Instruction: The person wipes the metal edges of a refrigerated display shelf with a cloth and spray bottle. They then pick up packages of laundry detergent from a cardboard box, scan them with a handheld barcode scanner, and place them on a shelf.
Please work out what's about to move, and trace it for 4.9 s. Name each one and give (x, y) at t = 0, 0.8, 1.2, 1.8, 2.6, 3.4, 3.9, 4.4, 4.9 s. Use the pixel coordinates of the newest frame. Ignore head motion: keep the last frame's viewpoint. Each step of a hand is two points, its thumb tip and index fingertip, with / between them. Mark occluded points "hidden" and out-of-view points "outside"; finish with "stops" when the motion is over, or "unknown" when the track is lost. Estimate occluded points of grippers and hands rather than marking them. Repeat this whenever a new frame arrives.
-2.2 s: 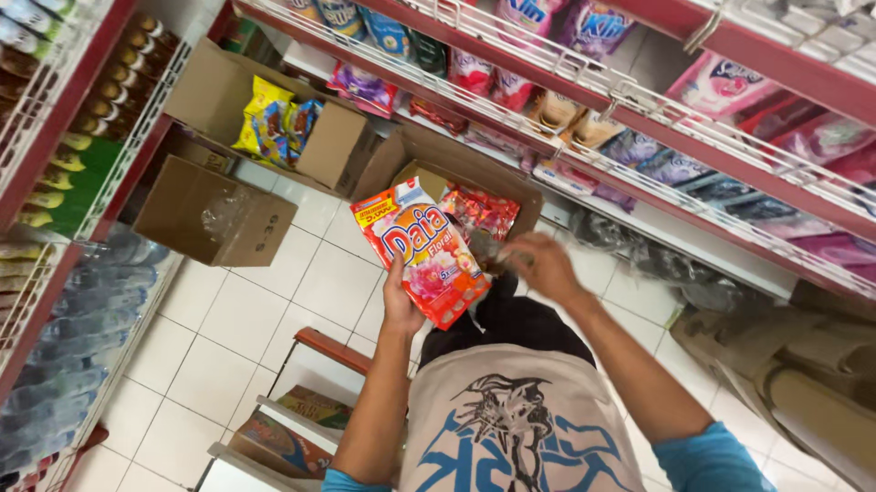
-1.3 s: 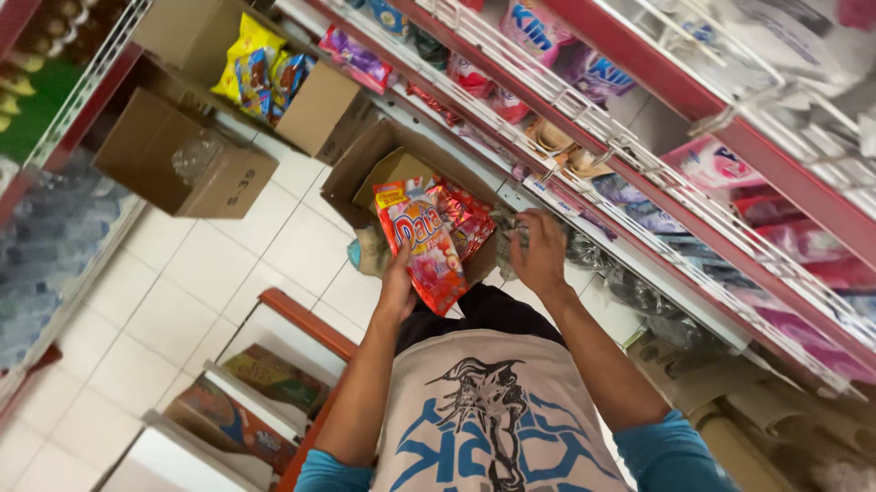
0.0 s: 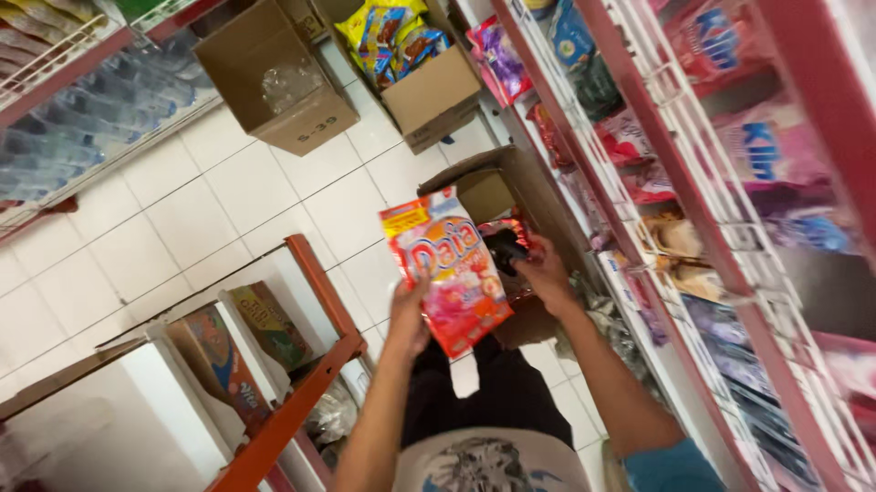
orange Daia detergent packet: (446, 271) (431, 297) (486, 325) (604, 417) (649, 407) (672, 366) (800, 471) outside outside
black handheld barcode scanner: (506, 250) (514, 382) (545, 465) (654, 481) outside outside outside outside outside
left hand: (423, 271)/(431, 265) (445, 280)/(491, 291) (501, 306)/(566, 327) (630, 403)/(690, 406) (616, 426)/(626, 387) (628, 414)/(638, 374) outside/(729, 476) outside outside
right hand: (511, 264)/(525, 239) (534, 432)/(519, 352) outside/(559, 415) outside/(642, 464) outside outside outside outside outside

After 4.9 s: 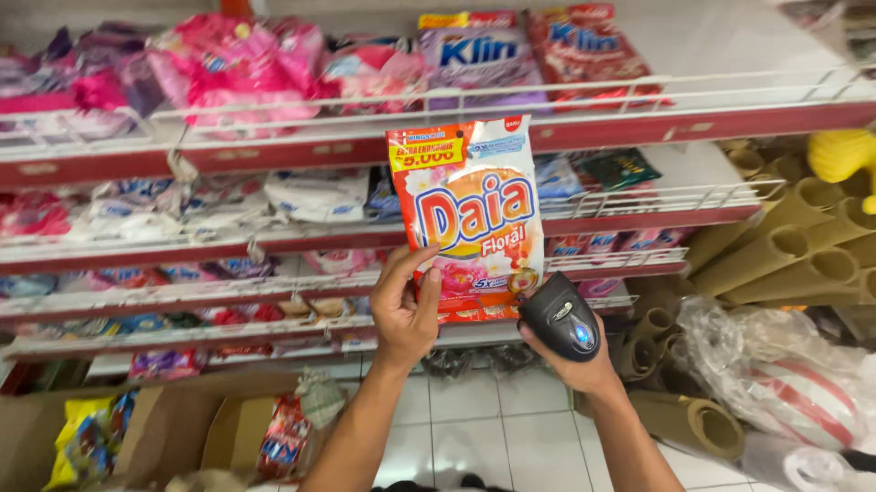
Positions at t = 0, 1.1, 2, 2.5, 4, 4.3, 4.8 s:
orange Daia detergent packet: (468, 219) (633, 50) (619, 21) hidden hidden hidden hidden
orange Daia detergent packet: hidden hidden hidden hidden (338, 420) (332, 411) (299, 408)
black handheld barcode scanner: (560, 317) (812, 19) (720, 45) (385, 295) (254, 394) (248, 396) (258, 403)
left hand: (436, 273)/(433, 249) (601, 102)/(594, 72) (594, 105)/(597, 75) (368, 336)/(364, 333) (349, 435)/(351, 440) (325, 431)/(321, 438) (300, 430)/(298, 430)
right hand: (526, 335)/(534, 308) (656, 131)/(707, 74) (622, 139)/(657, 70) (393, 330)/(382, 317) (309, 403)/(313, 413) stops

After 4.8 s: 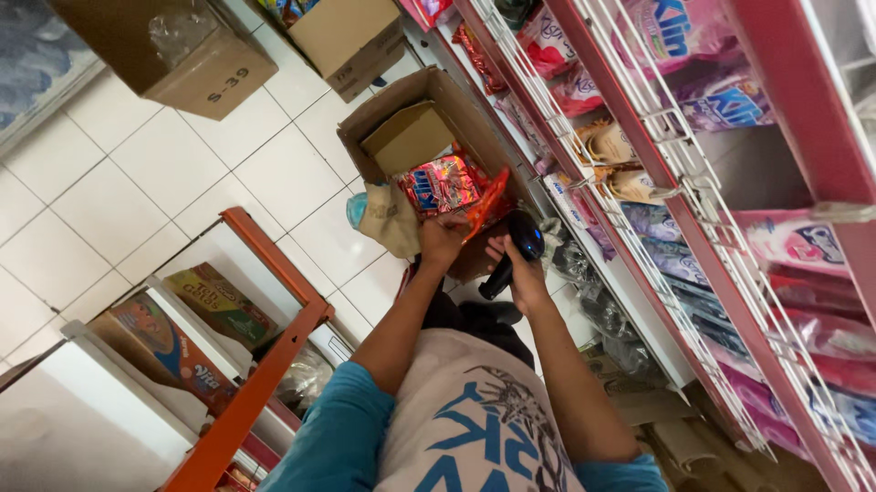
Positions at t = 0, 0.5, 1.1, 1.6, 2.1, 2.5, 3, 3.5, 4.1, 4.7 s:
orange Daia detergent packet: (486, 205) (473, 211) (459, 202) (466, 189) (409, 207) (410, 217) (472, 227) (475, 229) (512, 205) (524, 199)
black handheld barcode scanner: (519, 243) (515, 230) (511, 212) (491, 234) (506, 221) (475, 205) (401, 163) stops
green checked cloth: (552, 235) (552, 235) (552, 235) (552, 235) (552, 235) (552, 235) (541, 245) (508, 179) (596, 203) (585, 221)
left hand: (469, 223)/(467, 220) (452, 220)/(463, 202) (448, 215)/(449, 199) (453, 214)/(456, 200) (386, 208)/(394, 199) (384, 215)/(393, 203) (449, 205)/(464, 207) (442, 202)/(474, 197) (481, 192)/(503, 171) (515, 205)/(510, 161)
right hand: (508, 239)/(501, 237) (495, 239)/(500, 231) (487, 246)/(506, 230) (464, 280)/(469, 262) (489, 241)/(493, 240) (489, 222)/(492, 220) (539, 246)/(563, 246) (466, 238)/(483, 192) (549, 243)/(577, 202) (560, 262)/(599, 224)

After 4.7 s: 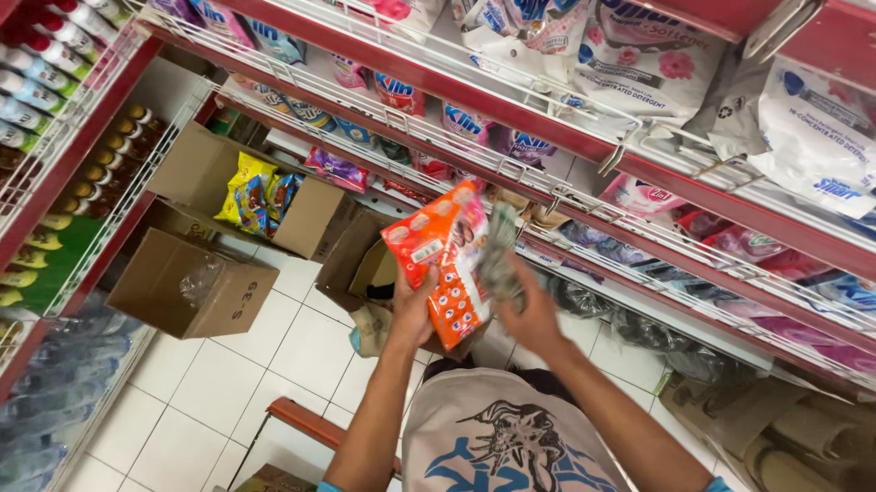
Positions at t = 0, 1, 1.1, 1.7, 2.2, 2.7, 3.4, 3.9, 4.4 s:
orange Daia detergent packet: (445, 262) (433, 280) (413, 274) (493, 213) (867, 184) outside outside outside outside
green checked cloth: (500, 256) (413, 246) (449, 235) (586, 293) outside outside outside outside outside
left hand: (436, 269)/(423, 244) (451, 315)/(449, 311) (444, 311)/(435, 308) (449, 257)/(420, 229) (730, 283)/(755, 263) outside outside outside outside
right hand: (504, 295)/(511, 253) (448, 276)/(417, 245) (471, 273)/(443, 240) (550, 260)/(552, 246) (825, 295)/outside outside outside outside outside

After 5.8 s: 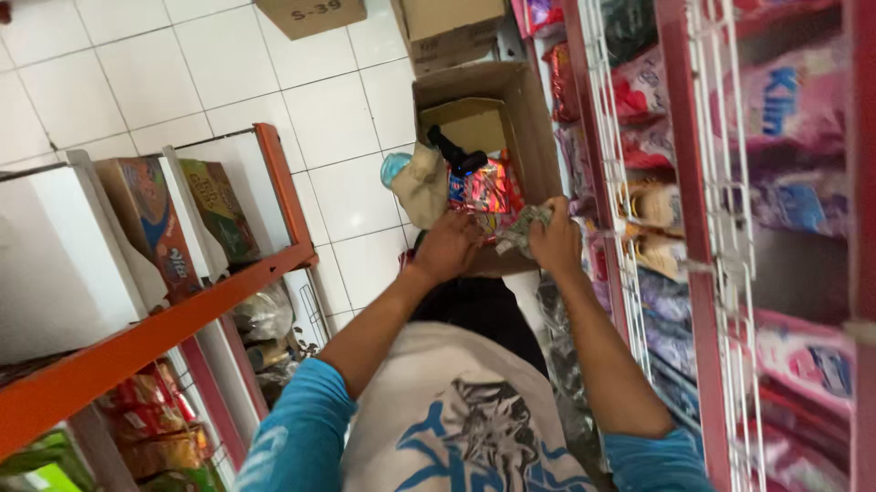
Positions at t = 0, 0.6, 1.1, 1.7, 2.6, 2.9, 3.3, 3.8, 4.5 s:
orange Daia detergent packet: hidden (513, 194) (507, 191) (474, 179) (413, 213) (390, 159) (476, 232) (467, 201) (436, 177)
green checked cloth: (524, 230) (546, 227) (513, 238) (560, 229) (400, 170) (402, 220) (510, 170) (544, 182) (426, 216)
left hand: (480, 245)/(482, 236) (484, 239)/(481, 231) (484, 232)/(482, 223) (449, 203)/(458, 184) (356, 211)/(410, 181) (297, 164)/(372, 139) (406, 196)/(486, 183) (411, 173)/(460, 163) (364, 156)/(427, 139)
right hand: (533, 217)/(548, 202) (507, 232)/(509, 232) (497, 223)/(511, 212) (549, 202)/(538, 187) (384, 212)/(368, 153) (368, 282)/(354, 238) (463, 223)/(498, 143) (504, 236)/(556, 176) (409, 278)/(399, 224)

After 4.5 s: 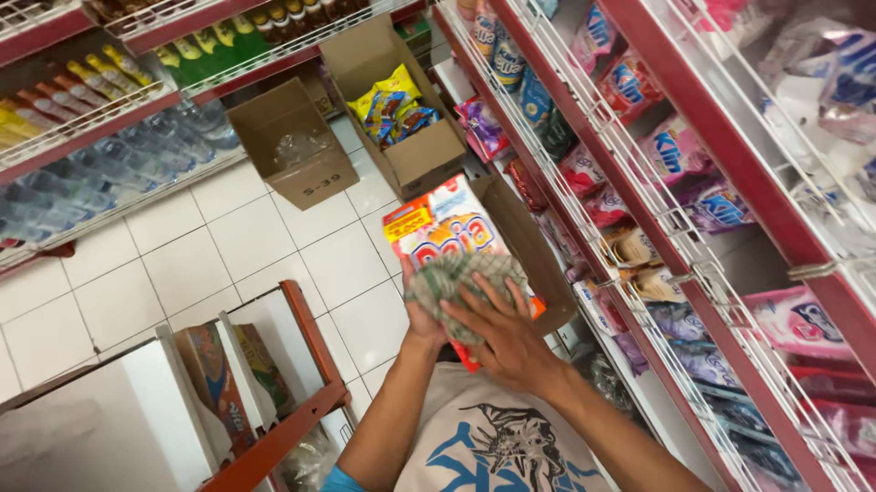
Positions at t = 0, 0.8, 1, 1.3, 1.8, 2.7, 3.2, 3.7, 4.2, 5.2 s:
orange Daia detergent packet: (458, 267) (452, 237) (490, 253) (570, 275) (803, 431) outside outside hidden hidden hidden
green checked cloth: (463, 290) (507, 274) (557, 263) (638, 288) outside outside outside outside outside (616, 385)
left hand: (403, 265)/(444, 243) (414, 234)/(453, 220) (450, 234)/(488, 228) (537, 254)/(557, 252) (795, 405)/(798, 398) outside unknown
right hand: (462, 343)/(445, 301) (508, 311)/(488, 288) (563, 299)/(564, 260) (648, 318)/(648, 296) (835, 487)/(849, 490) outside unknown

